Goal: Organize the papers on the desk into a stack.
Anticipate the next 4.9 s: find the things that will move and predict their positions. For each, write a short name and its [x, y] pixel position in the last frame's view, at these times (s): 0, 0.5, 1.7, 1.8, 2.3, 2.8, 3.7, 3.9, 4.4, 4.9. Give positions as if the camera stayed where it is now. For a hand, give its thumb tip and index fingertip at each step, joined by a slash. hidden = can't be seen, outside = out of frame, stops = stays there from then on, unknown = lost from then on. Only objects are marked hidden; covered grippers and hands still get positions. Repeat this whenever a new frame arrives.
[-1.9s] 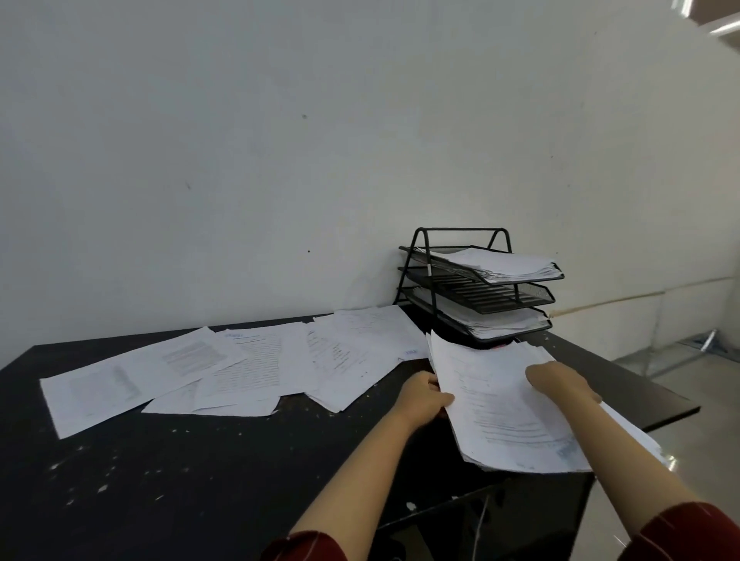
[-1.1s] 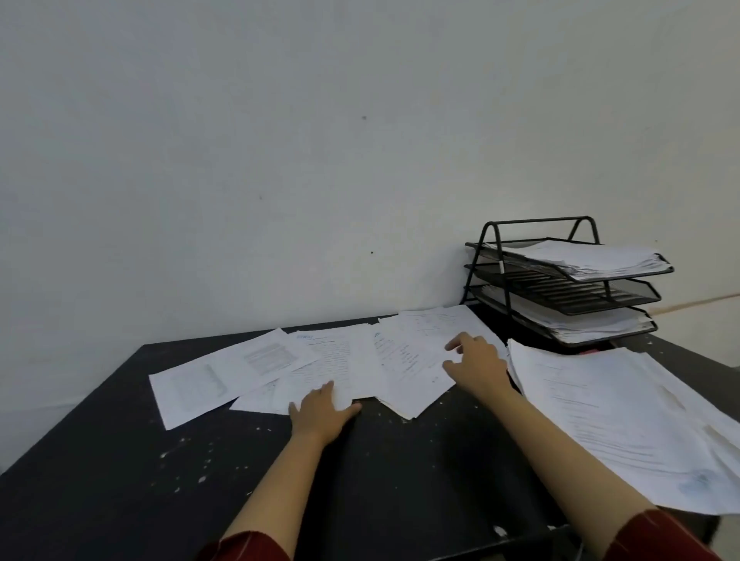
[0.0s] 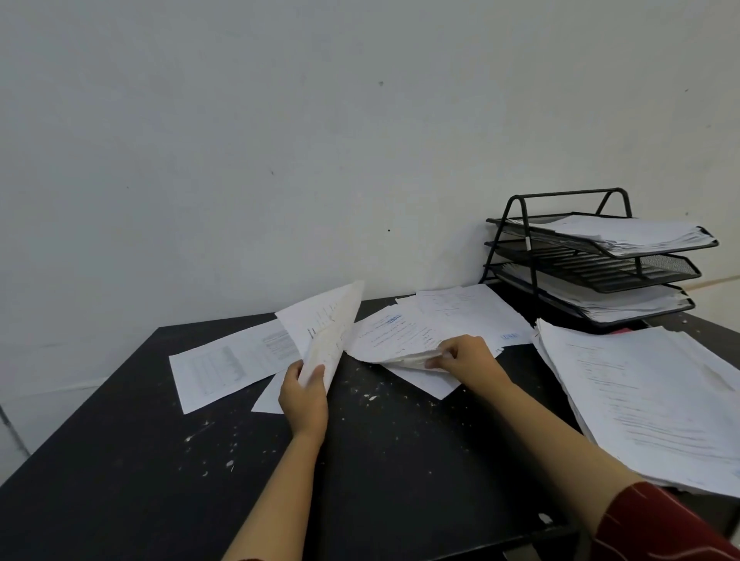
loose bundle of white papers: [324, 330] [315, 318] [380, 370] [381, 373] [372, 367] [304, 350] [351, 374] [349, 375] [350, 383] [307, 370]
white sheet with lines of writing: [399, 338] [422, 324] [381, 362] [381, 364] hidden hidden hidden hidden hidden hidden
stapled white paper with blue stamp: [471, 316] [471, 316] [471, 316] [471, 316] [473, 322] [445, 362] [466, 277] [453, 274] [353, 373] hidden
left hand: [320, 365]/[307, 360] [309, 356]/[302, 366] [339, 351]/[332, 366] [347, 372]/[333, 375] [319, 385]/[316, 367] [284, 389]/[272, 378] [304, 391]/[300, 372] [305, 392]/[302, 374] [319, 384]/[308, 373] [282, 377]/[270, 372]
right hand: [426, 363]/[446, 372] [474, 330]/[484, 350] [358, 377]/[388, 399] [365, 368]/[370, 400] [465, 352]/[464, 357] [433, 357]/[462, 348] [473, 295]/[490, 290] [452, 292]/[467, 284] [381, 345]/[391, 365] [429, 363]/[437, 351]

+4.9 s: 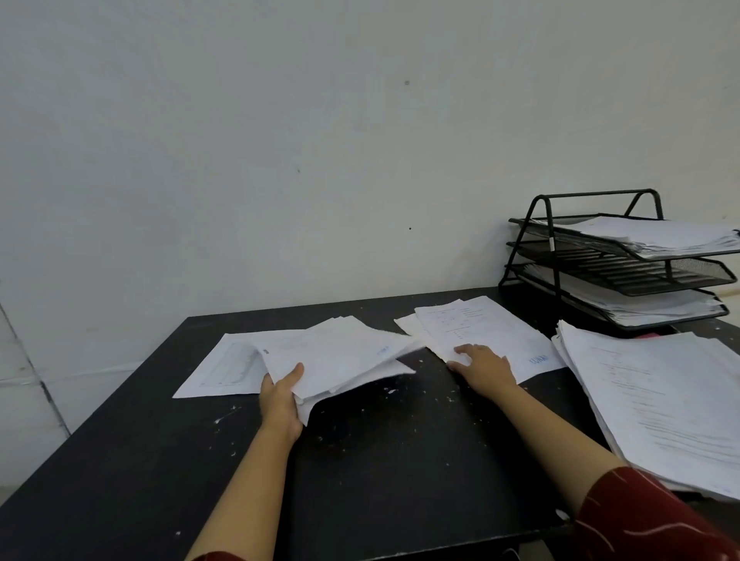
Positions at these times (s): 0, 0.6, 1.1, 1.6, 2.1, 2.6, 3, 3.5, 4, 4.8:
loose bundle of white papers: [330, 361] [372, 379] [356, 371] [354, 370] [377, 380] [382, 381] [413, 369] [428, 370] [430, 371] [431, 384]
white sheets with blue stamp: [486, 335] [482, 340] [478, 337] [477, 338] [443, 331] [371, 364] hidden hidden hidden hidden
white sheet with printed chart and text: [231, 368] [231, 368] [231, 368] [231, 368] [231, 368] [231, 368] [231, 368] [282, 364] [264, 333] [447, 368]
left hand: [306, 367]/[294, 362] [337, 378]/[329, 362] [325, 375]/[314, 362] [321, 375]/[309, 367] [336, 381]/[325, 368] [342, 380]/[332, 361] [360, 356]/[363, 349] [334, 384]/[288, 373] [255, 360]/[259, 371] [393, 386]/[384, 399]
right hand: [448, 360]/[457, 349] [455, 329]/[450, 336] [444, 350]/[464, 350] [438, 365]/[450, 354] [430, 321]/[428, 325] [387, 346]/[384, 350] [440, 341]/[453, 334] [456, 350]/[475, 345] [460, 353]/[481, 348] [493, 299]/[455, 339]

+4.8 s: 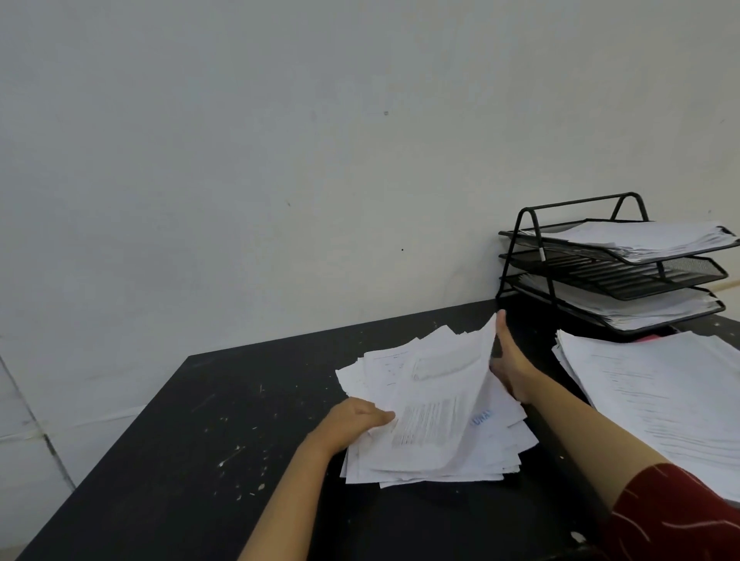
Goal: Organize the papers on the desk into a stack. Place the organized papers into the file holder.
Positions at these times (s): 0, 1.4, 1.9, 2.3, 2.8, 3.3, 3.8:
loose bundle of white papers: [434, 407] [389, 329] [378, 329] [379, 337] [383, 327] [474, 332] [663, 395]
left hand: [395, 412]/[387, 427] [359, 293]/[314, 263] [337, 315]/[321, 295] [335, 316]/[310, 294] [342, 352]/[336, 336] [427, 343]/[418, 329] [585, 389]/[580, 374]
right hand: [487, 315]/[455, 357] [435, 284]/[439, 264] [424, 319]/[423, 294] [421, 315]/[429, 288] [429, 337]/[432, 316] [521, 304]/[523, 294] [709, 365]/[719, 356]

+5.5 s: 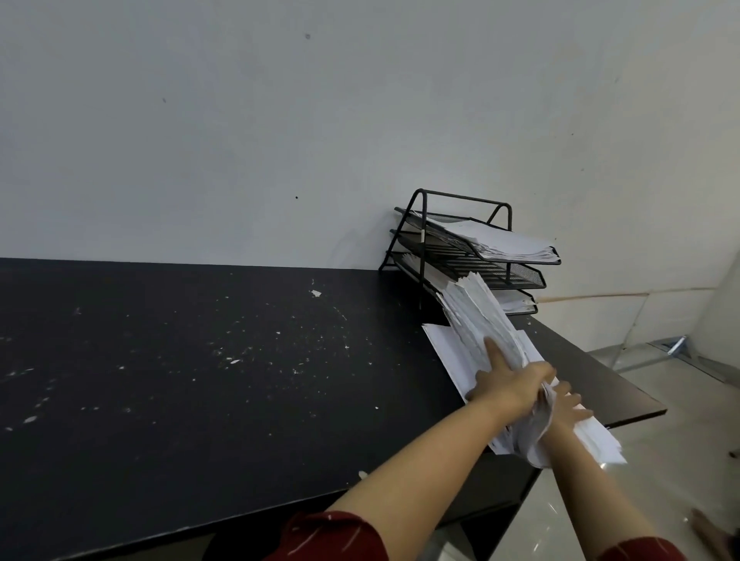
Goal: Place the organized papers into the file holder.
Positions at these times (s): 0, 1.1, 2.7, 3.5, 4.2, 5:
thick stack of white papers: [503, 364] [510, 375] [459, 361] [351, 279] [278, 268] [270, 265]
left hand: [550, 367]/[488, 338] [482, 308]/[504, 355] [404, 348]/[410, 350] [304, 327]/[302, 288] [253, 219]/[211, 191] [250, 179]/[233, 129]
right hand: [520, 394]/[553, 379] [559, 342]/[553, 377] [532, 329]/[520, 352] [393, 283]/[407, 256] [330, 248]/[356, 228] [345, 198]/[385, 153]

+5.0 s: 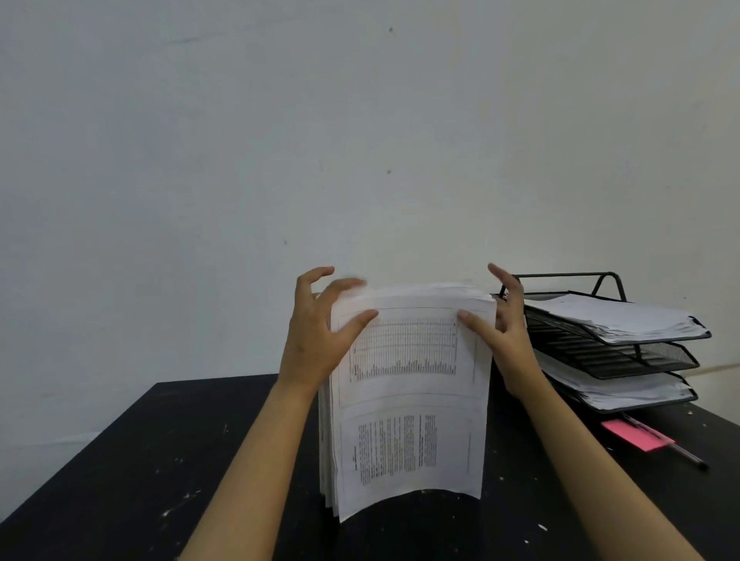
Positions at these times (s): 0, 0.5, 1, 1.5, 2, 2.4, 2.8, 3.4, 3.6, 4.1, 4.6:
thick stack of white papers: [407, 393] [403, 395] [392, 371] [390, 377] [391, 369] [391, 377] [390, 377] [392, 379] [391, 384] [395, 380] [390, 437]
left hand: [376, 312]/[359, 274] [361, 343]/[313, 311] [347, 380]/[333, 361] [354, 408]/[332, 384] [350, 408]/[332, 378] [352, 427]/[331, 400] [351, 431]/[332, 408] [348, 435]/[334, 413] [349, 440]/[334, 413] [346, 430]/[338, 416] [348, 459]/[334, 456]
right hand: [457, 314]/[488, 267] [446, 353]/[471, 314] [433, 386]/[448, 361] [421, 403]/[433, 384] [420, 407]/[435, 383] [421, 416]/[432, 395] [424, 420]/[433, 399] [425, 420]/[433, 399] [426, 424]/[433, 404] [426, 414]/[437, 390] [423, 447]/[435, 441]

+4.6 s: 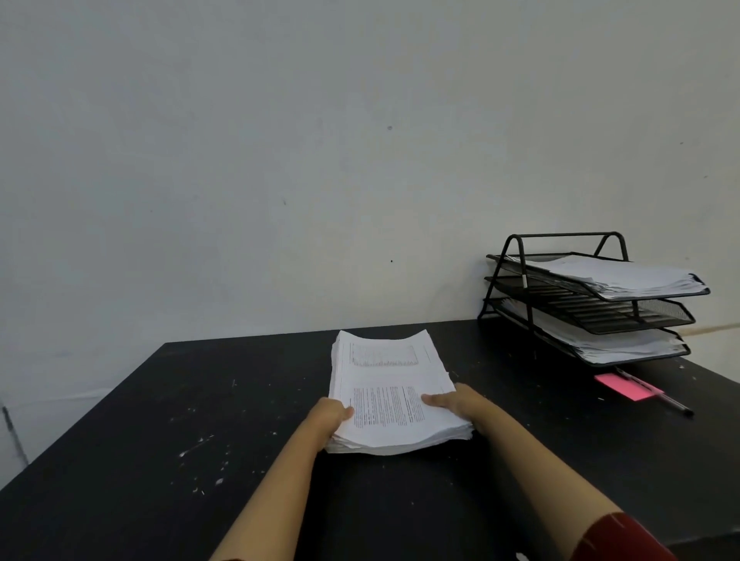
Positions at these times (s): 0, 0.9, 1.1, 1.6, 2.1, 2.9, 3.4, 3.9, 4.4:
black mesh sliding tray: [595, 307] [595, 307] [595, 307] [595, 307] [597, 302] [657, 323] [675, 334] stops
left hand: [350, 409]/[337, 407] [359, 415]/[350, 388] [365, 409]/[358, 396] [492, 365]/[496, 356] [570, 325]/[578, 338] [635, 335]/[614, 342] [644, 347]/[647, 354] [477, 353]/[476, 348] [351, 393]/[308, 395]
right hand: [421, 398]/[433, 393] [433, 402]/[441, 372] [452, 392]/[450, 384] [579, 360]/[567, 361] [614, 325]/[602, 337] [706, 350]/[678, 357] outside/[699, 377] [576, 391]/[559, 392] [447, 377]/[456, 388]

